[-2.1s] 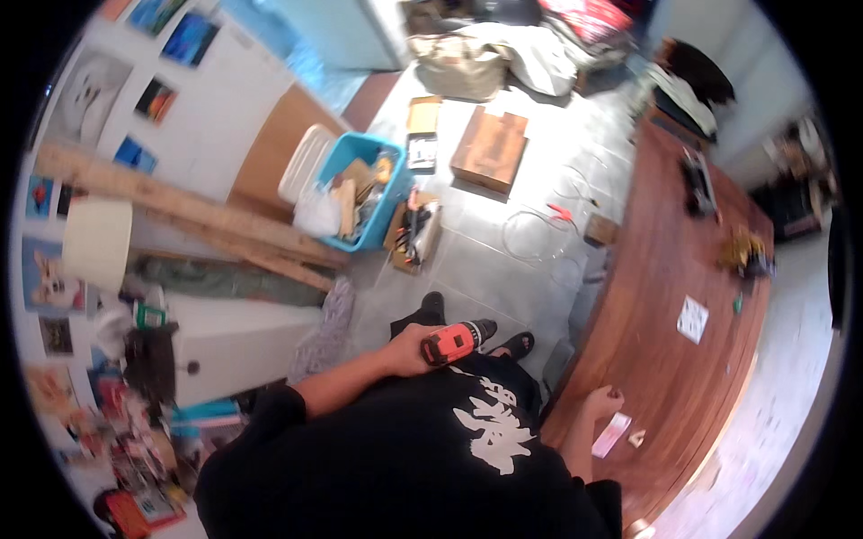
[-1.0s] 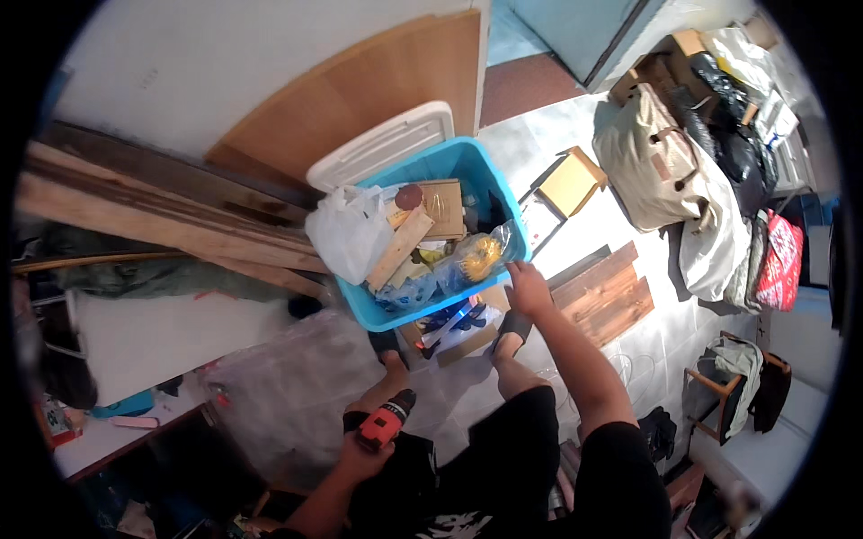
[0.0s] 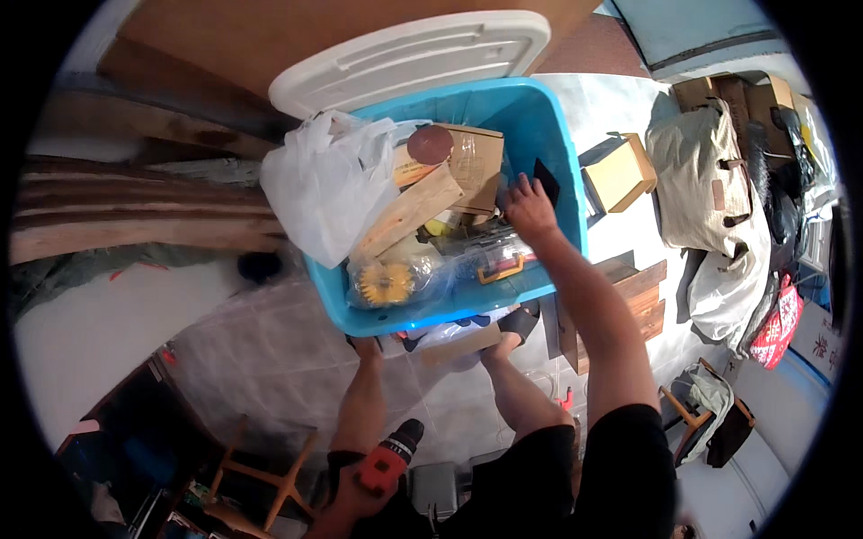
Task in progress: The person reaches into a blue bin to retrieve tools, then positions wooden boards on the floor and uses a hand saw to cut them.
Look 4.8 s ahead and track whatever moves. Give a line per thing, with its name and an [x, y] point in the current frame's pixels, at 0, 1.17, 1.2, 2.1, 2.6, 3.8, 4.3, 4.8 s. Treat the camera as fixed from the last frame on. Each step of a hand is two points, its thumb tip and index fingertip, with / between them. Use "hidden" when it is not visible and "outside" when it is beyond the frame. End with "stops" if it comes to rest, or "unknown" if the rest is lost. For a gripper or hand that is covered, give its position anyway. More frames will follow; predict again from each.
red cordless drill: [387, 461] outside outside hidden hidden outside hidden hidden
black reciprocating saw attachment: [519, 205] [676, 538] outside hidden hidden hidden hidden hidden
left hand: [400, 482]/[390, 471] outside outside unknown
right hand: [510, 207]/[512, 192] outside/[613, 536] outside unknown

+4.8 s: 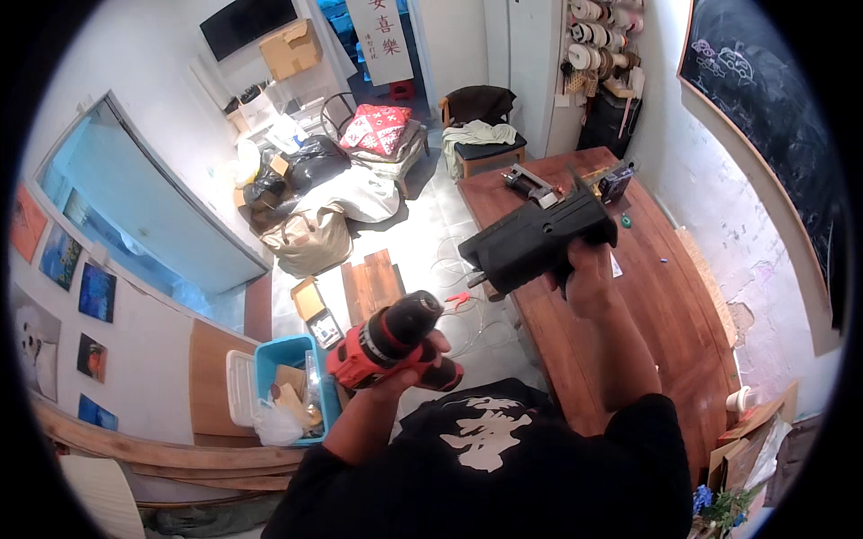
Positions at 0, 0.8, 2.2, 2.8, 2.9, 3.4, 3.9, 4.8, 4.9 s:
red cordless drill: [384, 345] [418, 341] [436, 359] [447, 361] [445, 360] [443, 366] [435, 360] [417, 361] [417, 361]
black reciprocating saw attachment: [539, 240] [510, 272] [572, 274] [571, 279] [567, 278] [539, 273] [532, 269] [517, 265] [516, 264]
left hand: [412, 378]/[425, 305] [435, 385]/[468, 316] [464, 384]/[466, 354] [457, 368]/[455, 340] [455, 367]/[453, 340] [456, 369]/[456, 341] [455, 369]/[450, 345] [440, 372]/[438, 349] [435, 373]/[435, 350]
right hand: [569, 237]/[545, 238] [535, 264]/[519, 267] [596, 259]/[584, 245] [597, 266]/[586, 250] [593, 261]/[578, 251] [565, 255]/[543, 260] [558, 248]/[535, 258] [544, 242]/[530, 255] [545, 241]/[529, 255]

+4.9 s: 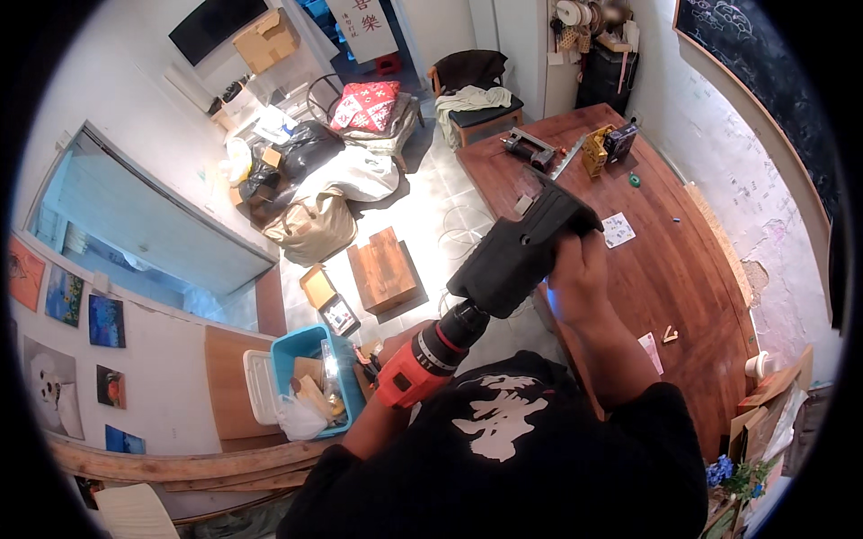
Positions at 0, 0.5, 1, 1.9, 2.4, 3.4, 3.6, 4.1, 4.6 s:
red cordless drill: [427, 358] [414, 360] [409, 369] [377, 362] [385, 356] [388, 357] [405, 357] [471, 321] [500, 319]
black reciprocating saw attachment: [525, 249] [598, 197] [540, 238] [534, 241] [537, 233] [574, 231] [590, 256] [586, 269] [582, 292]
left hand: [447, 370]/[445, 345] [438, 369]/[438, 344] [446, 375]/[446, 344] [422, 388]/[424, 349] [420, 389]/[425, 341] [421, 394]/[427, 368] [433, 389]/[441, 369] [493, 360]/[501, 327] [520, 339]/[515, 325]
right hand: [555, 222]/[538, 238] [599, 204]/[588, 194] [567, 222]/[559, 209] [550, 231]/[551, 212] [584, 214]/[555, 213] [604, 219]/[591, 222] [608, 244]/[604, 259] [603, 261]/[594, 281] [596, 283]/[594, 299]

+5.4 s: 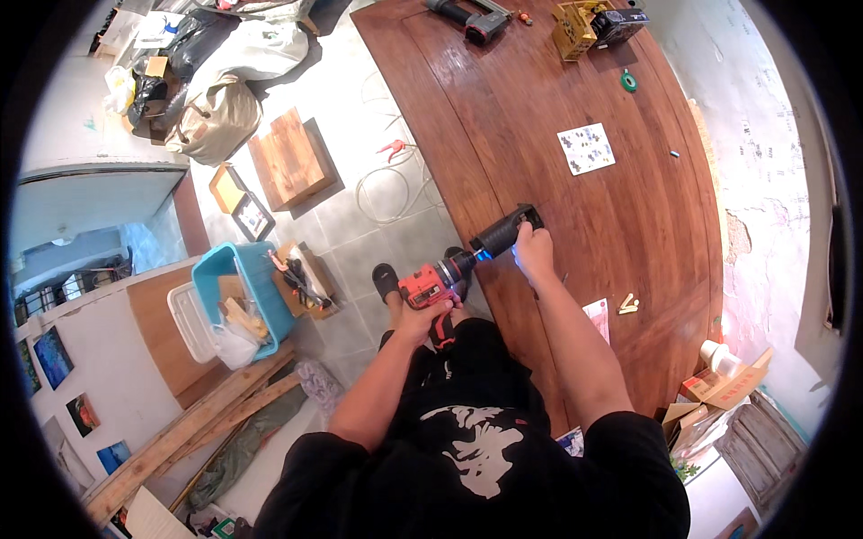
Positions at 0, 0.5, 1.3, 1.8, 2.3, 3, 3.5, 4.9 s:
red cordless drill: [431, 283] [432, 282] [450, 317] [457, 348] [463, 389] [443, 453] [258, 415] [169, 307]
black reciprocating saw attachment: [506, 233] [501, 233] [529, 231] [551, 241] [578, 262] [547, 285] [267, 287] [178, 257]
left hand: [449, 302]/[449, 289] [449, 302]/[447, 285] [446, 322]/[443, 302] [450, 347]/[450, 307] [451, 357]/[447, 319] [420, 385]/[417, 357] [300, 391]/[293, 381] [205, 323]/[205, 319]
right hand: [523, 223]/[519, 246] [497, 236]/[499, 243] [489, 275]/[509, 228] [503, 302]/[529, 234] [520, 335]/[553, 240] [494, 363]/[526, 256] [378, 239]/[381, 241] [298, 224]/[309, 233]

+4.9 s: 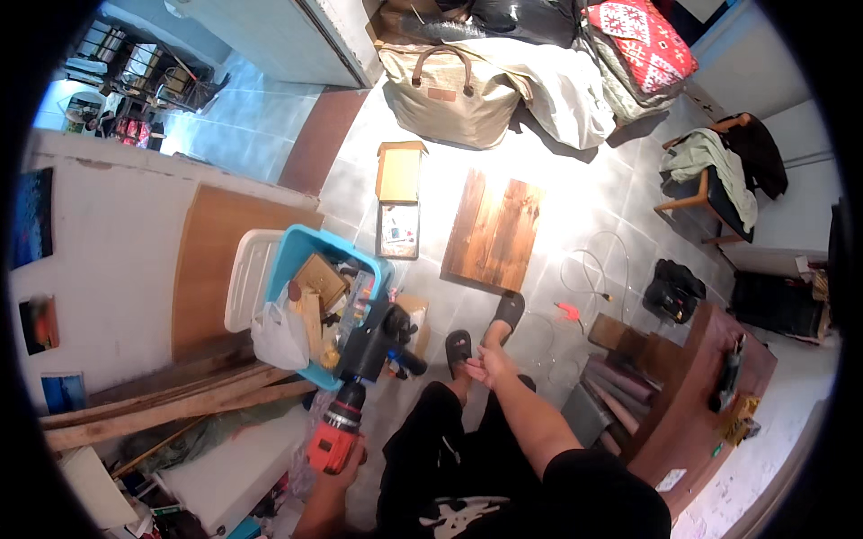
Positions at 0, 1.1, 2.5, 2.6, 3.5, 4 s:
red cordless drill: [337, 431] [400, 274] [428, 252] stops
black reciprocating saw attachment: [374, 340] [419, 229] [436, 213] stops
wooden box with plank top: [492, 232] [530, 205] [512, 192] [511, 193] [505, 198] [494, 195]
open flat cardboard box: [399, 202] [399, 202] [399, 202] [399, 202] [396, 197] [383, 192]
left hand: [357, 441]/[356, 433] [413, 286]/[410, 281] [441, 253]/[438, 250] [440, 253]/[438, 252] [410, 228]/[407, 230] [476, 226]/[477, 231]
right hand: [479, 344]/[475, 352] [563, 215]/[589, 230] [503, 143]/[520, 144] [503, 143]/[520, 144] [559, 195]/[578, 188] [541, 170]/[548, 168]

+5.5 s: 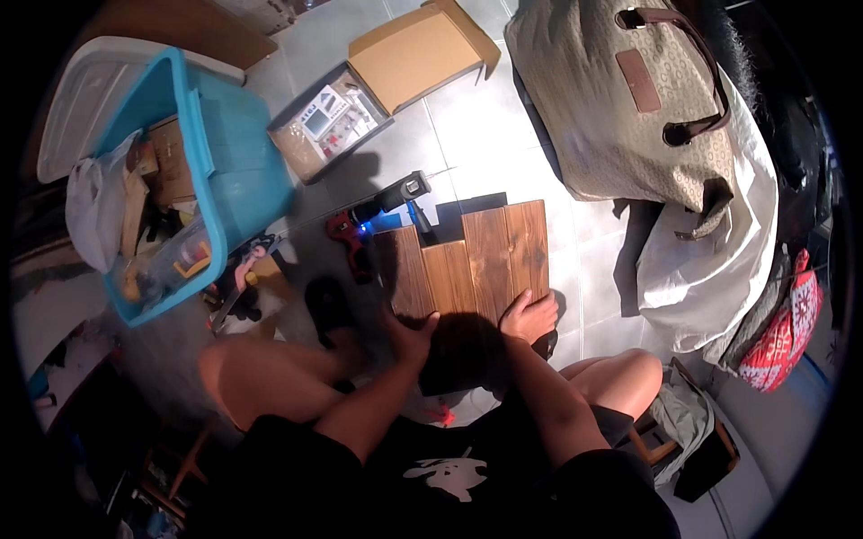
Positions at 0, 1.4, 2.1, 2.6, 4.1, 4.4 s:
wooden box with plank top: [467, 286] [469, 279] [475, 281] [471, 286] [490, 284] [513, 327]
left hand: [436, 316]/[386, 300] [463, 315]/[404, 287] [463, 312]/[404, 285] [468, 318]/[410, 292] [431, 335]/[450, 287] [554, 324]/[536, 293]
right hand: [526, 286]/[553, 286] [496, 287]/[538, 271] [495, 288]/[538, 271] [502, 285]/[544, 273] [542, 299]/[579, 275] [554, 252]/[532, 242]

